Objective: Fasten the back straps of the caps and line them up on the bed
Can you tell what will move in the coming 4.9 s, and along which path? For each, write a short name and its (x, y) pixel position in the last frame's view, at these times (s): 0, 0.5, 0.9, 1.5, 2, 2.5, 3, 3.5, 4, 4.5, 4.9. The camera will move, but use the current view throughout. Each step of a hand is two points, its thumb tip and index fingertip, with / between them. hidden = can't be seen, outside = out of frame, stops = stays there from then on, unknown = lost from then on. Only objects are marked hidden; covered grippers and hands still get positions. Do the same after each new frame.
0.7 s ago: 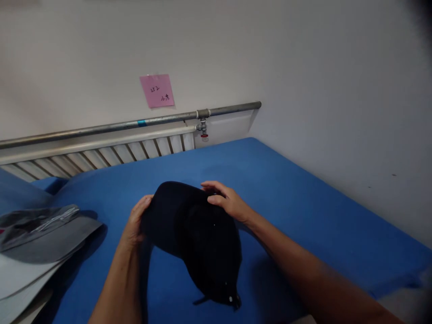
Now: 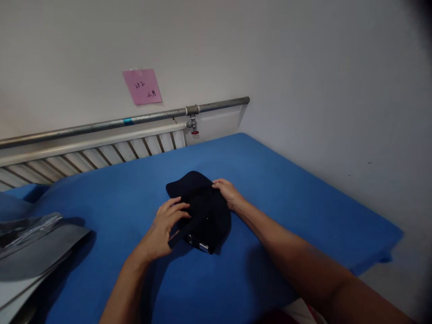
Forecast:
dark navy baseball cap: (201, 211) (195, 208) (192, 221) (186, 223) stops
left hand: (187, 235)/(190, 219) (188, 242)/(189, 234) (169, 224)/(170, 217) (171, 225)/(172, 216) (171, 222)/(171, 218) (173, 221)/(171, 220) (174, 222)/(172, 221) (177, 220)/(173, 220) (177, 218)/(175, 219) (178, 221)/(175, 222) (181, 221)/(178, 224)
right hand: (213, 184)/(212, 184) (198, 222)/(186, 226) (196, 201)/(192, 204) (192, 204)/(190, 204) (187, 214)/(187, 214) (188, 219)/(186, 219) (188, 222)/(187, 221) (187, 221)/(186, 222) (186, 221)/(186, 220) (188, 221)/(187, 215) (191, 225)/(186, 217)

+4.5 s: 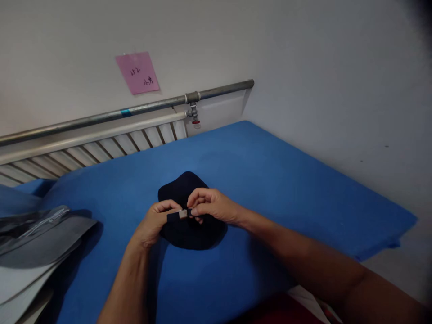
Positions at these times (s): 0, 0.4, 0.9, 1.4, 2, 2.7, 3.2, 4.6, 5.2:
left hand: (182, 211)/(179, 212) (185, 211)/(182, 214) (184, 211)/(180, 214) (185, 212)/(181, 215) (189, 215)/(184, 216) (168, 196)/(181, 207) (176, 217)/(175, 214) (178, 214)/(169, 218) (176, 219)/(170, 219)
right hand: (192, 211)/(191, 205) (195, 215)/(189, 207) (193, 215)/(189, 208) (191, 214)/(188, 208) (189, 215)/(188, 209) (186, 220)/(192, 223) (188, 217)/(190, 217) (188, 220)/(185, 219) (190, 216)/(187, 215)

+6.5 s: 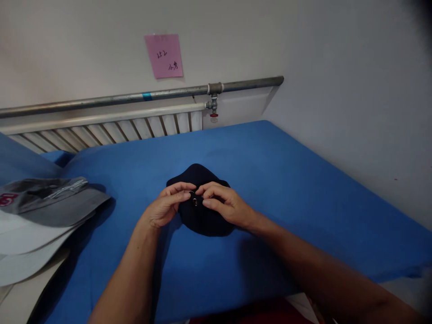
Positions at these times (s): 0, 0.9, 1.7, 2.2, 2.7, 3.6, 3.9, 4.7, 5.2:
left hand: (191, 194)/(194, 186) (201, 200)/(199, 190) (201, 199)/(198, 189) (200, 198)/(197, 190) (199, 199)/(196, 192) (201, 203)/(197, 195) stops
right hand: (205, 201)/(206, 205) (209, 202)/(209, 208) (208, 202)/(209, 209) (206, 202)/(206, 200) (206, 204)/(206, 198) (204, 208)/(205, 201) (208, 209)/(205, 200) (209, 207)/(208, 202) (203, 210)/(204, 205)

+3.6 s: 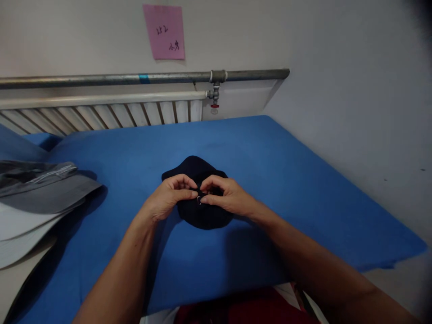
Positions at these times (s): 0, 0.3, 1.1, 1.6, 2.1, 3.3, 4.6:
left hand: (198, 195)/(195, 187) (198, 194)/(194, 186) (197, 194)/(194, 188) (198, 196)/(195, 189) (197, 195)/(194, 188) (204, 208)/(202, 206) (192, 191)/(189, 198)
right hand: (202, 200)/(203, 193) (205, 201)/(202, 191) (206, 199)/(206, 194) (200, 202)/(201, 197) (203, 201)/(201, 193) (202, 204)/(208, 205) (224, 178)/(218, 178)

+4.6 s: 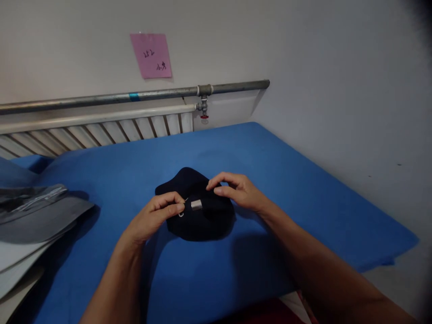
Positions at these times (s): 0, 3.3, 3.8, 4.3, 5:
dark navy baseball cap: (197, 206) (163, 244) (164, 244) (180, 210) (180, 202)
right hand: (214, 189)/(209, 189) (195, 217)/(194, 216) (193, 217)/(193, 217) (204, 188)/(205, 191) (204, 186)/(205, 188)

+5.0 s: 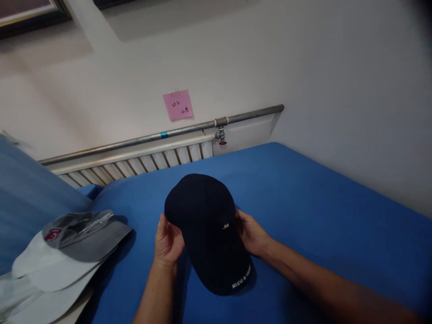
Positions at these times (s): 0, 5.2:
dark navy baseball cap: (208, 230) (296, 143)
left hand: (170, 211)/(175, 203) (287, 225)/(290, 229)
right hand: (230, 214)/(230, 216) (313, 163)/(314, 158)

